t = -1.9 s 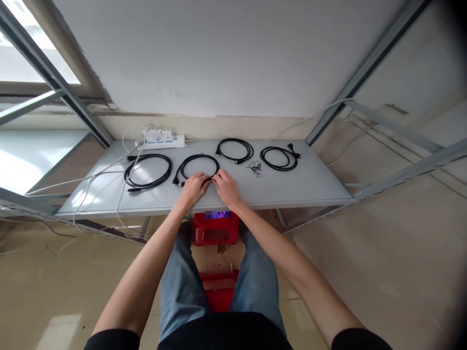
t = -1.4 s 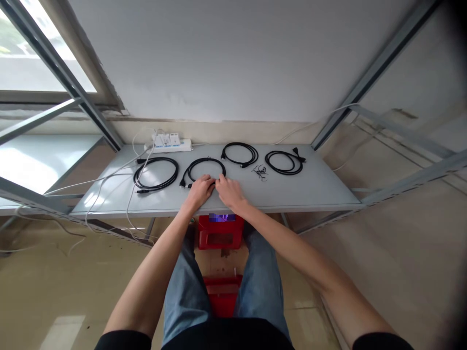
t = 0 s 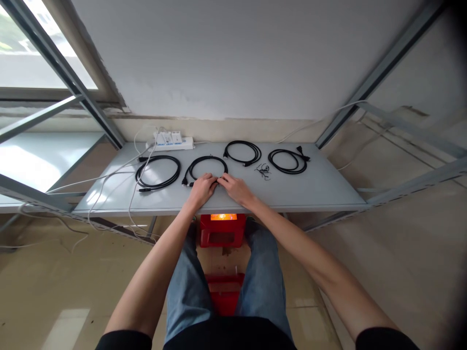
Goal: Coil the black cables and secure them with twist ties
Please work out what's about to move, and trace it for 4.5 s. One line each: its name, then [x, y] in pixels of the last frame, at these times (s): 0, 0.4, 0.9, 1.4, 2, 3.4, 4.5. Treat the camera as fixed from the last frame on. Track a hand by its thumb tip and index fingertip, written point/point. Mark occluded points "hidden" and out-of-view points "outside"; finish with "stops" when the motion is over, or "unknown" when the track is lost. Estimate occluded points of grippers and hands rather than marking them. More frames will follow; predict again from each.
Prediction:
right hand: [223, 183]/[217, 183] [221, 183]/[217, 184] [219, 183]/[217, 186] [219, 184]/[218, 188] [220, 179]/[221, 183] [221, 182]/[222, 188] [240, 172]/[236, 176]

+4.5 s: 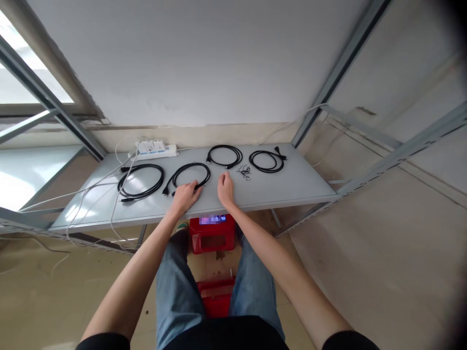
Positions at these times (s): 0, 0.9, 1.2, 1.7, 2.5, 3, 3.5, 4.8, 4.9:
coiled black cable: [190, 177] [186, 166] [188, 169] [187, 160] stops
coiled black cable: [225, 157] [225, 157] [225, 157] [225, 157] [226, 155] [222, 154] [217, 160] [215, 155] [215, 155]
left hand: [202, 188]/[198, 189] [194, 183]/[189, 185] [198, 180]/[193, 182] [191, 174]/[199, 165] [183, 193]/[188, 174] [184, 190]/[189, 175] stops
right hand: [222, 175]/[218, 180] [218, 178]/[218, 179] [218, 179]/[218, 179] [217, 179]/[217, 180] [217, 167]/[218, 159] [212, 160]/[212, 161] [206, 165]/[206, 167] unknown

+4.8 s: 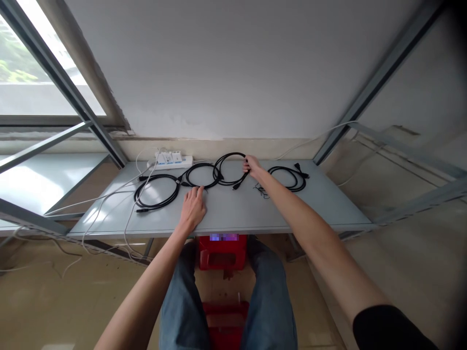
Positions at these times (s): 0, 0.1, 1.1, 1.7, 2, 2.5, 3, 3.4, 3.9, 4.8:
coiled black cable: [232, 169] [232, 169] [207, 192] [208, 196] [207, 190] stops
black twist tie: hidden hidden hidden hidden hidden hidden hidden [267, 187] [274, 185] [239, 193]
left hand: [199, 202]/[205, 187] [200, 202]/[205, 187] [195, 180]/[198, 170] [225, 213]/[220, 204] [215, 205]/[220, 200] stops

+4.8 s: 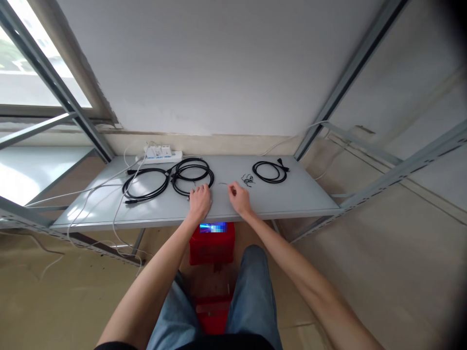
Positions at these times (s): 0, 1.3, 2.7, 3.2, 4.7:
black twist tie: [225, 184] [212, 183] [209, 187] [210, 188] [212, 190]
right hand: [229, 185]/[229, 189] [216, 184]/[211, 182] [209, 193]/[206, 187] [212, 190]/[208, 185] [213, 190]/[210, 190]

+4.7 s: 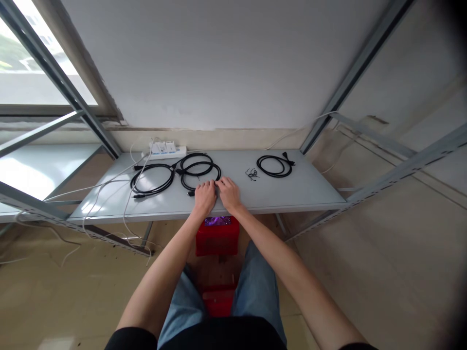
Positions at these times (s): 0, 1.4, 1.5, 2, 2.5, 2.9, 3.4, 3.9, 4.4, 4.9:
left hand: [211, 191]/[213, 186] [215, 188]/[213, 187] [216, 187]/[213, 187] [215, 188]/[213, 190] [216, 188]/[213, 189] [216, 187]/[215, 186] [219, 188]/[217, 185] stops
right hand: [218, 184]/[214, 185] [219, 180]/[215, 182] [219, 180]/[216, 183] [217, 184]/[213, 185] [218, 184]/[212, 182] [221, 184]/[214, 175] [226, 182]/[220, 179] [226, 184]/[218, 180] stops

